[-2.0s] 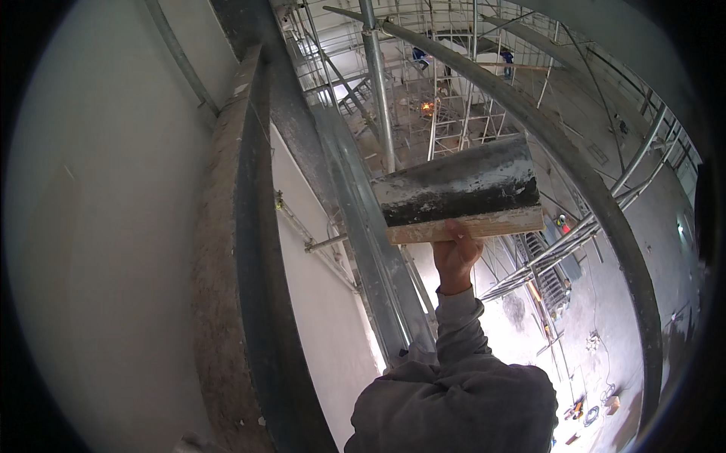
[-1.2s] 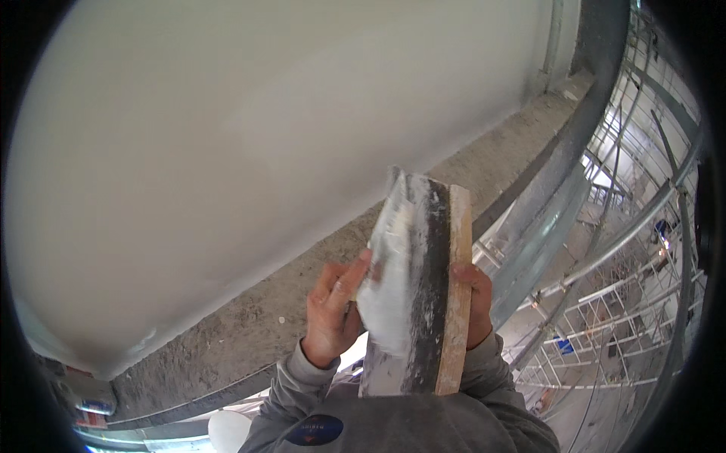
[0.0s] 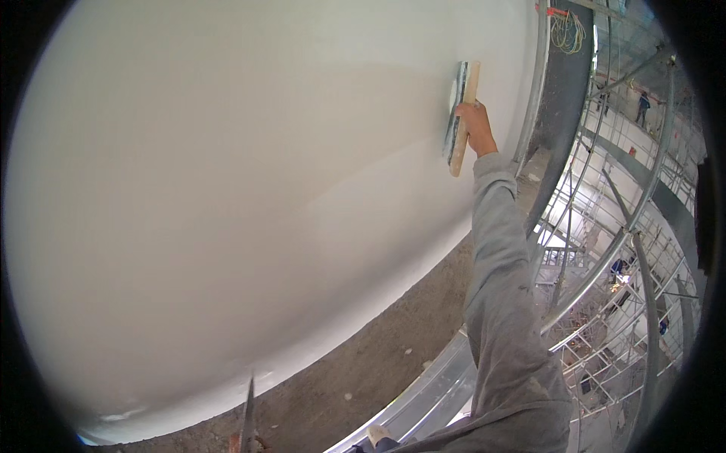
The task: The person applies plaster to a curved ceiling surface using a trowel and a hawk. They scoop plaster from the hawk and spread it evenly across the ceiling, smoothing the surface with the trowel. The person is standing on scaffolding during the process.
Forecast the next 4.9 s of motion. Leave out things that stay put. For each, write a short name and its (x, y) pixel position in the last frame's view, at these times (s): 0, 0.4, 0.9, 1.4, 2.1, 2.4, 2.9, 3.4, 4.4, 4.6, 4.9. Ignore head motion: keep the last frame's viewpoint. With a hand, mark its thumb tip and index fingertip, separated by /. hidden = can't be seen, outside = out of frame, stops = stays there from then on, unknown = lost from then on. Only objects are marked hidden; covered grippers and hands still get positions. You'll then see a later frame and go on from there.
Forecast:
wide skimming blade with wooden grip: (463, 117) (333, 126) (187, 383) (185, 356) (483, 123) (470, 121) (300, 172) (156, 372) (325, 344) (497, 172) (480, 131)
putty knife with yellow-black handle: (248, 419) outside outside (88, 420) (182, 423) (193, 435) outside outside (152, 433) (125, 438) (143, 435)
left hand: (262, 452)/(257, 438) outside outside unknown
right hand: (458, 107)/(455, 102) (318, 124)/(347, 95) (225, 433)/(220, 429) (221, 409)/(221, 355) (479, 126)/(481, 113) (462, 120)/(464, 106) (293, 205)/(314, 156) (195, 428)/(171, 400) (350, 388)/(352, 378) (491, 195)/(494, 187) (476, 138)/(477, 135)

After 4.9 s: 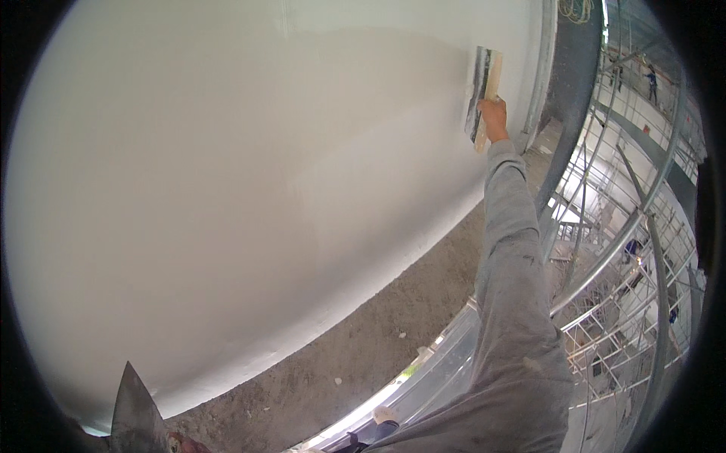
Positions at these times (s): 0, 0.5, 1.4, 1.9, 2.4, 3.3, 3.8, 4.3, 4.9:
wide skimming blade with wooden grip: (483, 97) (444, 109) (199, 402) (411, 147) (470, 94) (138, 309) (215, 365) (489, 92) (401, 55)
putty knife with yellow-black handle: (138, 417) (156, 422) (175, 436) (128, 424) (152, 415) (147, 432) (109, 423) (149, 425) (142, 430)
left hand: (182, 435)/(186, 444) (187, 434)/(188, 427) outside outside/(160, 441) (180, 440)/(197, 438) outside outside/(143, 444) outside/(181, 437) outside/(175, 443)
right hand: (479, 104)/(480, 101) (432, 114)/(434, 108) (209, 429)/(190, 390) (411, 205)/(424, 173) (468, 91)/(469, 82) (174, 361)/(156, 326) (267, 382)/(247, 354) (480, 101)/(479, 90) (384, 63)/(398, 31)

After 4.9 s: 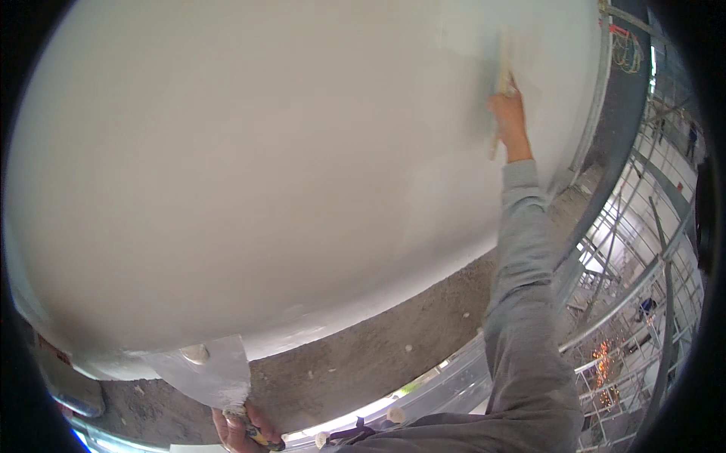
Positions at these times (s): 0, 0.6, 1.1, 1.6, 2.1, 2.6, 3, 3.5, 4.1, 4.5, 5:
wide skimming blade with wooden grip: (501, 93) (277, 223) (328, 300) (560, 122) (522, 82) (350, 179) (496, 203) (450, 259) (539, 180) (545, 154) (524, 154)
putty knife with yellow-black handle: (206, 376) (197, 385) (177, 371) (207, 369) (207, 381) (192, 378) (283, 357) (329, 282) (357, 287) (205, 370) (196, 370)
left hand: (224, 413)/(239, 394) (208, 421)/(219, 404) (194, 425)/(204, 386) (233, 405)/(243, 394) (236, 416)/(244, 397) (213, 407)/(229, 398) (288, 400)/(302, 383) (376, 324)/(369, 311) (347, 313)/(353, 274) (252, 381)/(237, 374) (236, 400)/(243, 386)
right hand: (489, 97)/(501, 73) (319, 298)/(293, 255) (372, 330)/(360, 294) (551, 121)/(554, 111) (516, 90)/(521, 68) (377, 206)/(349, 162) (465, 274)/(470, 234) (476, 287)/(469, 264) (545, 197)/(543, 196) (539, 158)/(544, 153) (516, 163)/(518, 147)

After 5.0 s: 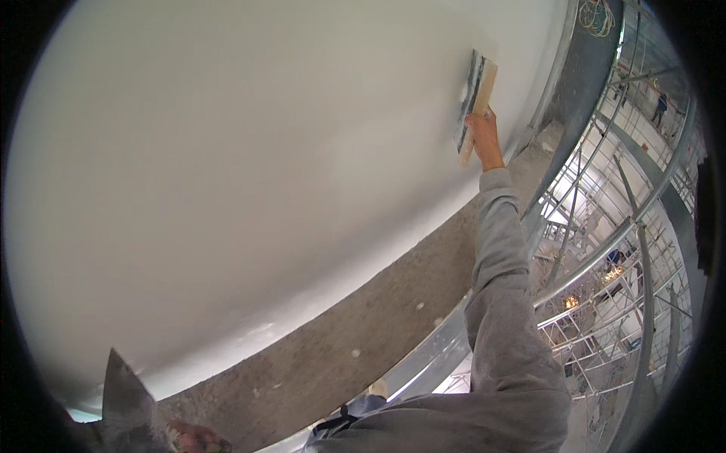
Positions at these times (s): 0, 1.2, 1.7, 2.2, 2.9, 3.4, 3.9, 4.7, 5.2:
wide skimming blade with wooden grip: (476, 105) (311, 284) (440, 188) (458, 103) (205, 235) (256, 337) (331, 267) (427, 116) (211, 239)
putty knife with yellow-black handle: (130, 410) (170, 387) (258, 305) (189, 394) (157, 407) (166, 407) (231, 316) (161, 418) (173, 418)
left hand: (173, 438)/(179, 418) outside/(226, 426) (248, 348)/(241, 295) (217, 404)/(201, 390) (201, 434)/(197, 418) outside/(203, 442) (213, 353)/(207, 298) (194, 425)/(178, 409) (204, 446)/(204, 431)
right hand: (466, 117)/(468, 98) (319, 334)/(300, 287) (463, 208)/(457, 202) (449, 111)/(457, 89) (227, 275)/(225, 224) (279, 373)/(255, 341) (380, 267)/(375, 261) (411, 134)/(428, 102) (233, 272)/(237, 235)

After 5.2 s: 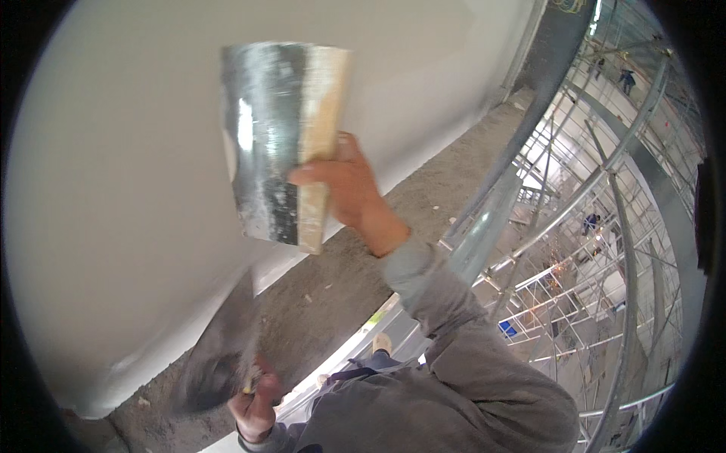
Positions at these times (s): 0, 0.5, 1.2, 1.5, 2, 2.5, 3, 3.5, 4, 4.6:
wide skimming blade with wooden grip: (281, 145) (355, 205) (492, 56) (483, 47) (448, 55) (210, 139) (492, 179) (526, 250) (546, 291) outside
putty knife with yellow-black handle: (225, 353) (230, 309) (214, 307) (231, 316) (214, 333) (193, 356) (316, 324) (478, 238) (483, 264) (469, 256)
left hand: (264, 378)/(261, 361) (261, 384)/(261, 337) (260, 332)/(273, 324) (275, 335)/(284, 329) (249, 368)/(262, 373) (228, 402)/(239, 375) (337, 373)/(342, 344) (490, 258)/(498, 233) (468, 275)/(488, 261) (453, 273)/(458, 270)
right hand: (305, 169)/(304, 142) (349, 235)/(333, 203) (489, 58)/(491, 52) (481, 49)/(481, 42) (431, 71)/(441, 53) (236, 199)/(235, 132) (492, 235)/(488, 207) (540, 246)/(533, 240) (556, 302)/(549, 301) outside

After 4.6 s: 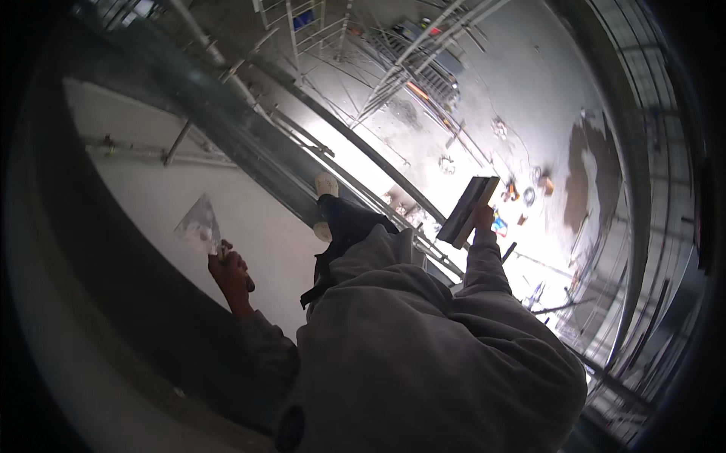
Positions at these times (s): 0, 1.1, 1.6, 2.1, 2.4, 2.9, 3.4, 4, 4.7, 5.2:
wide skimming blade with wooden grip: (467, 212) (461, 226) (451, 345) (480, 338) (492, 321) (468, 380) (489, 401) (527, 371) (537, 338) (530, 343)
putty knife with yellow-black handle: (202, 226) (359, 81) (446, 218) (535, 237) (509, 301) (452, 222) (513, 267) (538, 343) (559, 314) (550, 317)
left hand: (235, 256)/(227, 244) (334, 107)/(338, 113) (418, 201)/(409, 217) (505, 240)/(495, 238) (506, 268)/(524, 301) (439, 224)/(449, 221) (500, 273)/(494, 272) (526, 348)/(525, 350) (542, 325)/(544, 322) (538, 327)/(535, 329)
right hand: (470, 203)/(475, 208) (471, 241)/(470, 233) (429, 328)/(448, 328) (464, 348)/(468, 345) (484, 343)/(490, 333) (467, 388)/(466, 388) (480, 402)/(481, 403) (521, 368)/(524, 365) outside outside

